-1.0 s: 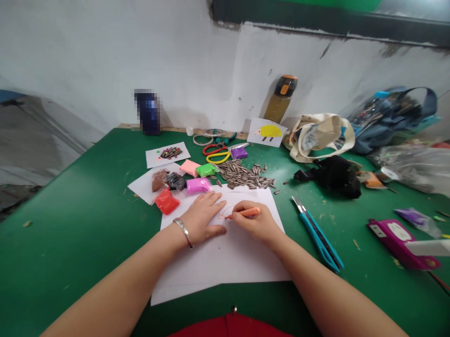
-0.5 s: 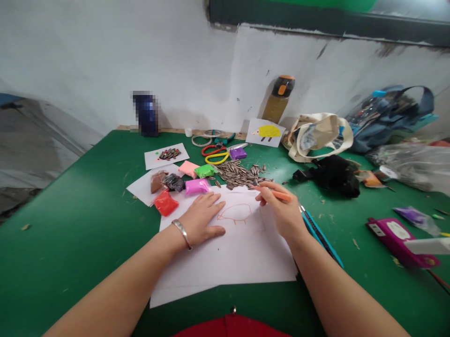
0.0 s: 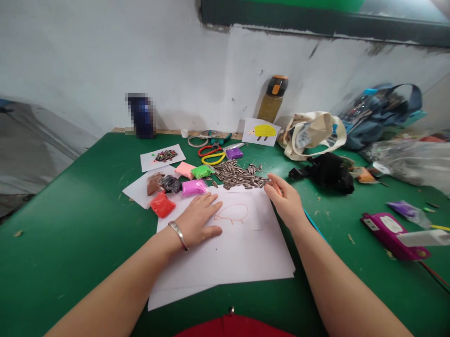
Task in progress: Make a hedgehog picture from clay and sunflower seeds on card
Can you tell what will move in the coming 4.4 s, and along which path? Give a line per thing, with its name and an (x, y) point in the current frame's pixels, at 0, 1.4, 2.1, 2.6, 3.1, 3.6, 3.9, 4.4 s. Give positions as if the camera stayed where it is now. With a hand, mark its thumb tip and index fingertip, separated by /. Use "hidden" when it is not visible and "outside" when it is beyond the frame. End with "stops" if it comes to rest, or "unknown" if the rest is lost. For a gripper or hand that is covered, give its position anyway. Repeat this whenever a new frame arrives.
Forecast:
orange marker pen: (274, 186) (277, 188) (266, 184) (266, 179) (271, 188) stops
black clay packet: (171, 183) (171, 183) (171, 183) (172, 184) (172, 184) (224, 209) (227, 196) (231, 206)
left hand: (220, 230)/(222, 204) (219, 227)/(221, 206) (196, 195)/(197, 182) (170, 183)/(169, 179) (168, 181)/(168, 170) (215, 205)/(225, 190) (232, 201)/(232, 186) (232, 209)/(235, 205)
right hand: (268, 187)/(266, 177) (269, 188)/(267, 180) (265, 195)/(262, 189) (261, 194)/(258, 185) (256, 197)/(253, 188) (229, 206)/(223, 189) (236, 196)/(231, 186) (242, 201)/(232, 199)

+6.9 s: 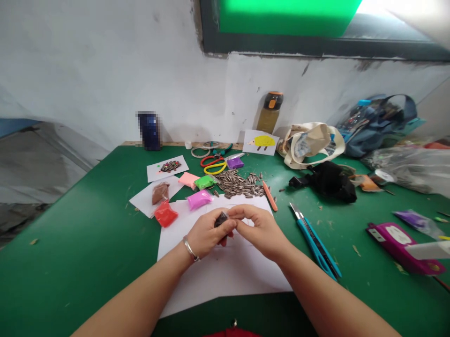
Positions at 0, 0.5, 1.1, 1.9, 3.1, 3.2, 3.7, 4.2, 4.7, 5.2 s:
black clay packet: (221, 222) (223, 229) (222, 232) (215, 230) (222, 217) (222, 217) (220, 213) (219, 213) (221, 216) (225, 221)
left hand: (237, 220)/(234, 222) (226, 206)/(235, 219) (226, 208)/(233, 223) (216, 201)/(231, 214) (229, 209)/(226, 219) (229, 208)/(226, 220) (231, 211)/(226, 218) (234, 215)/(230, 216) (229, 209)/(229, 216) (230, 208)/(231, 220)
right hand: (234, 222)/(227, 215) (232, 221)/(231, 204) (230, 224)/(221, 210) (227, 229)/(217, 223) (235, 218)/(227, 214) (235, 219)/(226, 214) (239, 216)/(228, 209) (239, 216)/(227, 210) (236, 219)/(227, 215) (237, 217)/(229, 217)

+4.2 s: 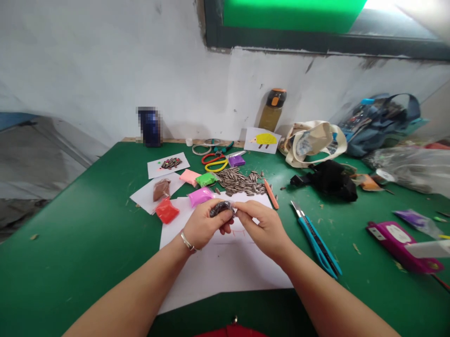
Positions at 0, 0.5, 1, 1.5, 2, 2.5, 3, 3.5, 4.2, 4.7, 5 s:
black clay packet: (221, 210) (224, 213) (228, 218) (223, 212) (228, 222) (227, 218) (199, 193) (192, 192) (183, 190) stops
magenta clay packet: (200, 196) (200, 196) (200, 196) (200, 196) (200, 196) (200, 196) (200, 196) (203, 195) (232, 205) (235, 210) (240, 200)
left hand: (236, 212)/(232, 213) (232, 205)/(230, 213) (232, 205)/(233, 217) (237, 216)/(234, 214) (238, 212)/(233, 218) (236, 214)/(232, 219) (207, 193)/(204, 197) (203, 196)/(198, 182) (227, 215)/(232, 197) (231, 218)/(237, 201) (238, 221)/(236, 199)
right hand: (241, 213)/(229, 207) (237, 215)/(229, 212) (239, 214)/(231, 214) (239, 214)/(231, 215) (240, 213)/(234, 217) (240, 212)/(237, 215) (248, 206)/(243, 196) (246, 208)/(238, 203) (245, 201)/(242, 208) (240, 209)/(241, 218) (241, 208)/(247, 217)

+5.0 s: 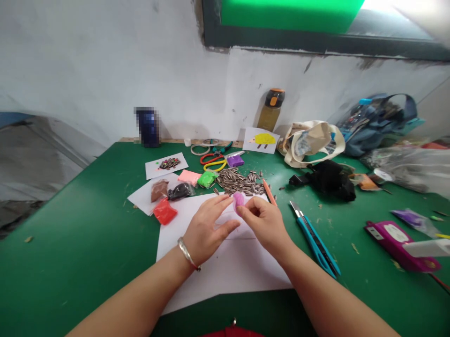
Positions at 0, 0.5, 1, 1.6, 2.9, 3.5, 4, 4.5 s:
magenta clay packet: (239, 200) (234, 210) (229, 214) (226, 215) (231, 201) (224, 203) (221, 205) (205, 196)
left hand: (237, 222)/(235, 200) (228, 211)/(232, 206) (237, 227)/(234, 197) (232, 222)/(233, 201) (233, 204)/(234, 188) (226, 206)/(228, 192) (222, 208)/(224, 194) (206, 200)/(206, 187)
right hand: (239, 209)/(246, 218) (232, 217)/(230, 227) (239, 211)/(238, 218) (235, 219)/(230, 213) (235, 202)/(237, 209) (232, 205)/(229, 211) (229, 204)/(226, 211) (241, 187)/(238, 193)

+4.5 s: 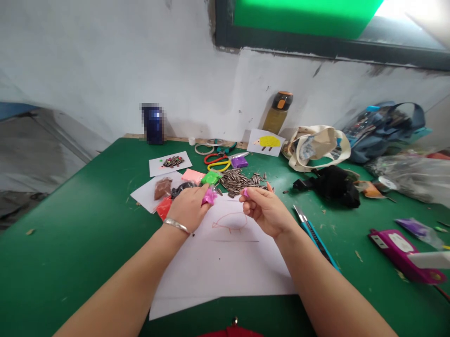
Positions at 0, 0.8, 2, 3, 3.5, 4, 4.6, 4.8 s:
small piece of magenta clay: (245, 193) (230, 210) (231, 209) (230, 206) (231, 206) (231, 207) stops
left hand: (210, 200)/(211, 187) (234, 209)/(234, 212) (234, 208)/(230, 213) (234, 207)/(231, 200) (235, 207)/(232, 209) stops
right hand: (248, 189)/(244, 195) (232, 206)/(232, 206) (234, 206)/(234, 219) (235, 208)/(234, 212) (235, 207)/(235, 214) (231, 207)/(231, 214) (231, 212)/(232, 217) (232, 212)/(234, 217)

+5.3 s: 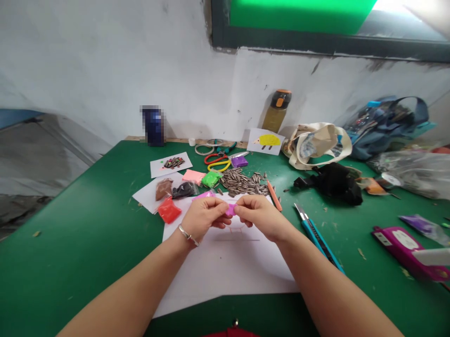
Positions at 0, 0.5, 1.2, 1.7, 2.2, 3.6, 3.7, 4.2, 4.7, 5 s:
small piece of magenta clay: (231, 210) (233, 211) (233, 210) (233, 214) (234, 213) (229, 214) (227, 217) (224, 222) stops
left hand: (233, 204)/(229, 210) (235, 207)/(231, 212) (237, 209)/(233, 209) (234, 209)/(232, 216) (234, 210)/(232, 213) (220, 198)/(218, 204) (222, 199)/(220, 207) (227, 217)/(225, 223) (217, 212)/(218, 219) (220, 214)/(223, 218)
right hand: (234, 209)/(236, 216) (235, 206)/(238, 213) (235, 208)/(236, 212) (234, 210)/(234, 214) (235, 208)/(236, 214) (231, 212)/(232, 218) (229, 214)/(230, 221) stops

